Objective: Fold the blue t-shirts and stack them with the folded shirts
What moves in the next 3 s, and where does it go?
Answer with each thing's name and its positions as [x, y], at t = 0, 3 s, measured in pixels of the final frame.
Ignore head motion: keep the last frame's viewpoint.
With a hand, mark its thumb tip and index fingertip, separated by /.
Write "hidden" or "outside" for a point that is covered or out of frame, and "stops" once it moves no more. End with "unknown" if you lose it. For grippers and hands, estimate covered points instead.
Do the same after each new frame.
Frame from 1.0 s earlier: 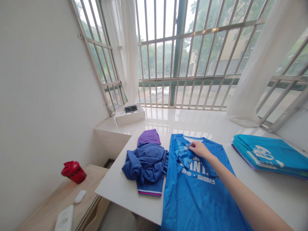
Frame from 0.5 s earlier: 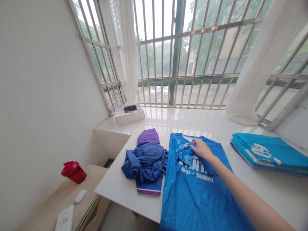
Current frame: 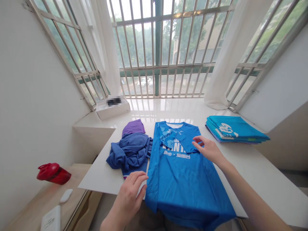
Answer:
left hand: [146, 187]/[151, 180] [200, 134]/[202, 127]
right hand: [193, 143]/[192, 142] [217, 229]/[214, 230]

